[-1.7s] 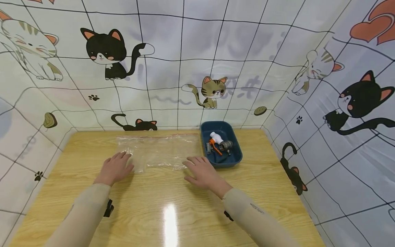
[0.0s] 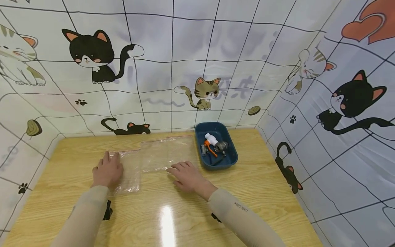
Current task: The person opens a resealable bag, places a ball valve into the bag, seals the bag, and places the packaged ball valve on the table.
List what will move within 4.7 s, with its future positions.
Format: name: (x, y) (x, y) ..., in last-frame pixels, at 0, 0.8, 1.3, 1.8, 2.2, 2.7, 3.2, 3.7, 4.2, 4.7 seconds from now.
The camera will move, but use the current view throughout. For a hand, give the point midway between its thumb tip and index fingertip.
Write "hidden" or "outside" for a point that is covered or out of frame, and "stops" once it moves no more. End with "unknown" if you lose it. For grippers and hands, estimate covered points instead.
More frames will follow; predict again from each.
clear resealable plastic bag: (125, 172) (125, 178) (125, 183) (130, 183) (147, 183) (159, 183) (164, 182) (164, 182) (164, 180) (162, 180)
left hand: (121, 158) (123, 159) (126, 159) (137, 158) (158, 158) (172, 163) (173, 164) (175, 160) (173, 163) (172, 163)
right hand: (172, 176) (173, 178) (173, 178) (173, 174) (174, 164) stops

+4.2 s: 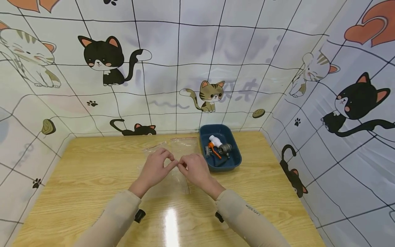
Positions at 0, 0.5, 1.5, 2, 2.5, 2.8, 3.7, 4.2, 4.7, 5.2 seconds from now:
left hand: (178, 163) (177, 162) (177, 163) (176, 164) (175, 169) (174, 170) (176, 165) (171, 164) (170, 164) (167, 162)

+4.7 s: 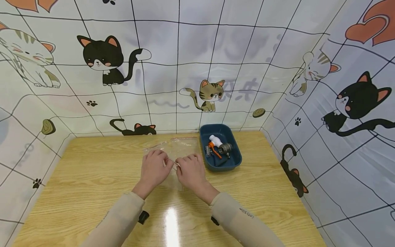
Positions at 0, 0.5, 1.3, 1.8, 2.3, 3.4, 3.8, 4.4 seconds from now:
left hand: (170, 164) (168, 162) (169, 161) (172, 170) (169, 178) (172, 173) stops
right hand: (179, 164) (183, 168) (181, 166) (180, 164) (190, 162) (209, 147) (212, 149) (212, 154)

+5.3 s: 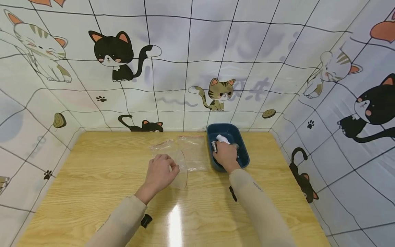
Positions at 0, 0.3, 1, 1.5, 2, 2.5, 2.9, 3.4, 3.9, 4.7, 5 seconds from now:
metal ball valve with dark handle: (215, 148) (214, 145) (206, 149) (187, 160) (184, 164) (185, 166) (184, 170) (185, 172) (181, 175) (178, 178) (178, 175)
left hand: (178, 171) (179, 171) (179, 169) (180, 166) (181, 164) (183, 168) (184, 167) (187, 167) (184, 162) (176, 157) (174, 156)
right hand: (218, 149) (218, 146) (209, 149) (191, 159) (190, 163) (189, 165) (186, 172) (187, 175) (186, 173) (184, 169) (184, 167)

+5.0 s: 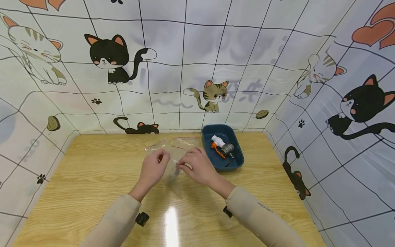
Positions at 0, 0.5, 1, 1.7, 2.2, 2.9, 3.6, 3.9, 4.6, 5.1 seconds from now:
metal ball valve with dark handle: (175, 174) (174, 174) (174, 177) (180, 182) (180, 181) (181, 179) (175, 181) stops
left hand: (170, 157) (169, 157) (169, 164) (168, 159) (170, 161) (173, 164) stops
right hand: (180, 167) (185, 169) (195, 163) (193, 158) (188, 158) (181, 162) (176, 164) stops

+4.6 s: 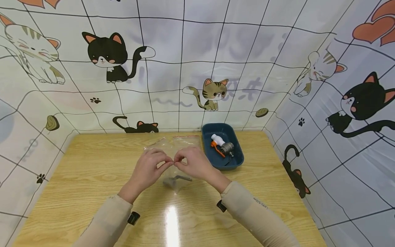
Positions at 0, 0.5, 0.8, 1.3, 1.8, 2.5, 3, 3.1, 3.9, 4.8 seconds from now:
right hand: (177, 164) (177, 163) (177, 161) (179, 160) (181, 161) (181, 161) (180, 164) (180, 164) (180, 164) (187, 165)

